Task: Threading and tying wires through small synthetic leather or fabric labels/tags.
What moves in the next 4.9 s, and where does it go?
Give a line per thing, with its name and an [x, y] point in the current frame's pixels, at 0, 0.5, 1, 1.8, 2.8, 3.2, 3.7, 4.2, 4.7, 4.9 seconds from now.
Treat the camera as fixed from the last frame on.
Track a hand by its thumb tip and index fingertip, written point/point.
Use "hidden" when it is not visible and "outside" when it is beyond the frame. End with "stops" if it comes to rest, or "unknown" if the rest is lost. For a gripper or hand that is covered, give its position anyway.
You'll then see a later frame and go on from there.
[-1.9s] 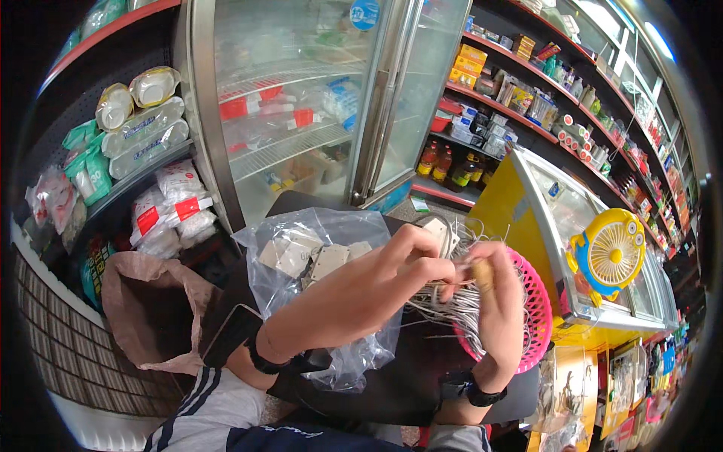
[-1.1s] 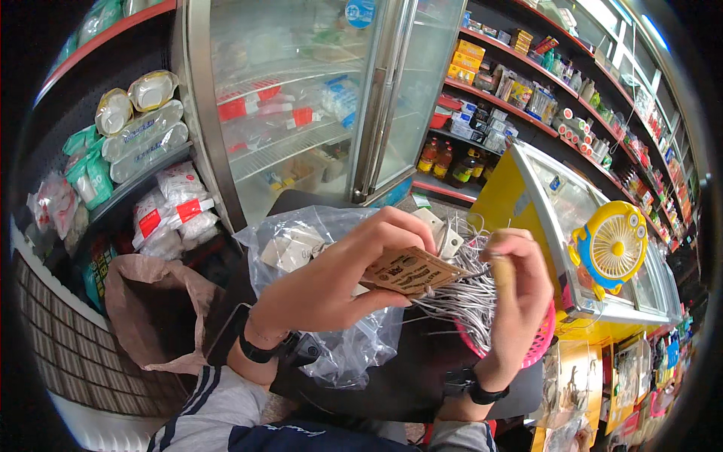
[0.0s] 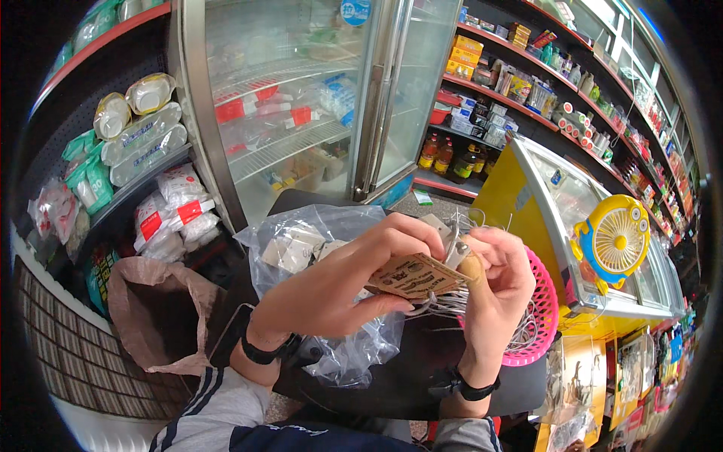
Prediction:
brown printed tag with beige backing: [415, 277] [404, 247] [396, 267] [385, 224] [406, 220] [419, 233] [430, 245] [426, 251] [435, 252] [432, 250]
silver-grey cord: [455, 243] [496, 233] [443, 263] [441, 235] [452, 208] [453, 215] [466, 230] [460, 274] [456, 303] [455, 290]
left hand: [411, 309]/[429, 262] [397, 282]/[416, 236] [383, 305]/[405, 260] [390, 276]/[397, 175] [408, 258]/[414, 183] [416, 266]/[430, 207] [417, 265]/[444, 222] [411, 275]/[437, 221] [411, 291]/[438, 282] [410, 285]/[439, 271]
right hand: [462, 260]/[466, 242] [556, 245]/[556, 232] [566, 268]/[552, 232] [483, 247]/[479, 239] [478, 238]/[480, 232] [461, 234]/[466, 225] [461, 238]/[468, 226] [466, 253]/[458, 248] [475, 257]/[468, 263] [468, 255]/[463, 254]

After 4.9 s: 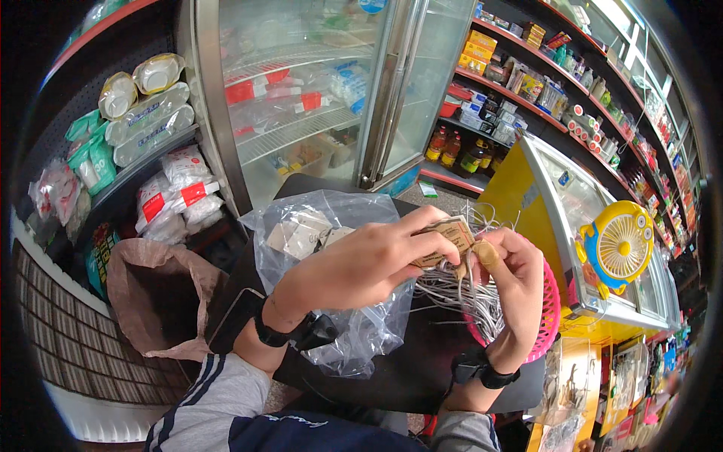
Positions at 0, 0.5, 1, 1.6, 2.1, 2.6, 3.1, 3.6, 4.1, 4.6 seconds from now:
brown printed tag with beige backing: [445, 241] [440, 246] [417, 231] [419, 224] [403, 209] [399, 199] [398, 204] [413, 210] [397, 207] [398, 216]
silver-grey cord: [465, 282] [456, 288] [502, 234] [461, 223] [456, 205] [465, 203] [462, 206] [474, 214] [461, 212] hidden
left hand: [421, 276]/[451, 262] [416, 279]/[447, 259] [401, 263]/[430, 242] [410, 262]/[431, 232] [398, 254]/[415, 216] [391, 247]/[406, 206] [389, 253]/[404, 211] [400, 254]/[419, 214] [385, 257]/[401, 215] [397, 267]/[417, 204]
right hand: [480, 247]/[474, 247] [478, 253]/[470, 246] [585, 236]/[577, 233] [492, 230]/[492, 213] outside unknown

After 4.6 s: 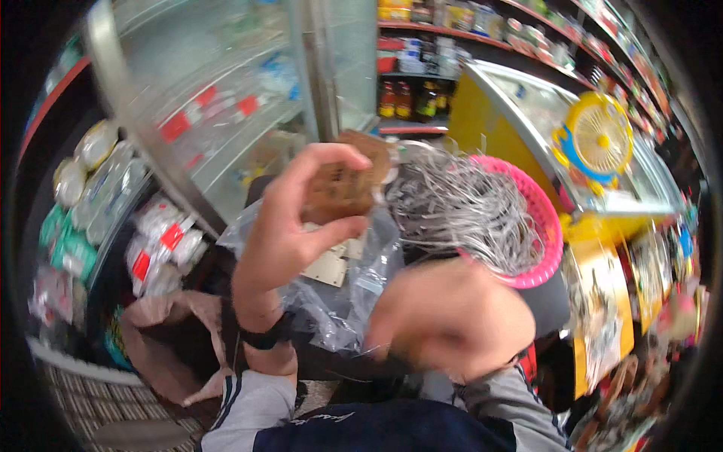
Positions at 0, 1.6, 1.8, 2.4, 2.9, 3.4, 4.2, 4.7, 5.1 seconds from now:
brown printed tag with beige backing: [343, 179] [366, 389] [384, 406] [416, 414] [418, 405] [425, 395] [422, 413] [431, 404] [410, 390]
silver-grey cord: hidden [398, 364] [413, 381] [450, 400] [449, 387] [458, 378] [450, 392] [479, 375] [430, 375]
left hand: [362, 229]/[357, 160] [396, 424]/[358, 365] [396, 430]/[377, 381] [435, 436]/[422, 402] [431, 421]/[427, 405] [435, 415]/[431, 394] [424, 441]/[422, 398] [433, 429]/[434, 395] [420, 416]/[411, 375]
right hand: [403, 344]/[384, 342] [408, 389]/[402, 392] [420, 407]/[421, 406] [442, 418]/[452, 418] [449, 397]/[445, 390] [468, 380]/[466, 374] [461, 383]/[459, 377] [491, 367]/[486, 364] [456, 388]/[457, 383]

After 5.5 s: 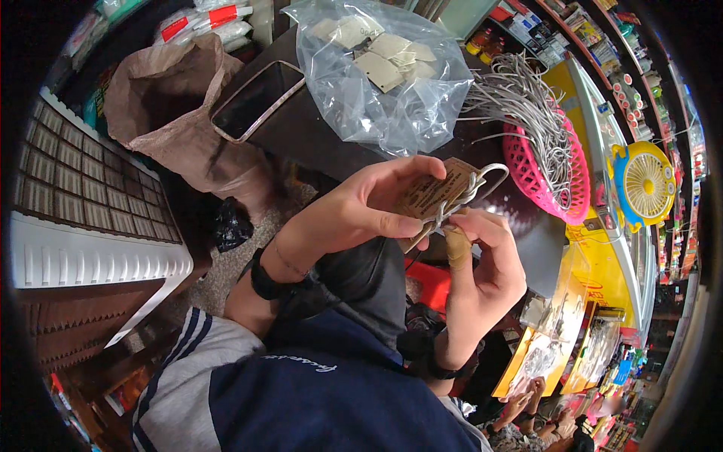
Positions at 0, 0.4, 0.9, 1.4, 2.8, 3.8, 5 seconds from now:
brown printed tag with beige backing: [435, 198] [440, 196] [444, 193] [444, 217] [419, 253] [410, 251] [412, 280]
silver-grey cord: [474, 183] [492, 177] [474, 172] [481, 176] [491, 214] [474, 231] [434, 235]
left hand: [415, 233]/[446, 177] [437, 250]/[452, 189] [421, 225]/[444, 196] [417, 239]/[439, 221] [418, 262]/[450, 240] [409, 243]/[423, 236] [422, 233]/[439, 179]
right hand: [448, 232]/[459, 220] [480, 222]/[488, 205] [469, 214]/[484, 209] [488, 207]/[483, 202] [521, 195]/[501, 193] [514, 221]/[525, 208] [443, 250]/[452, 238]

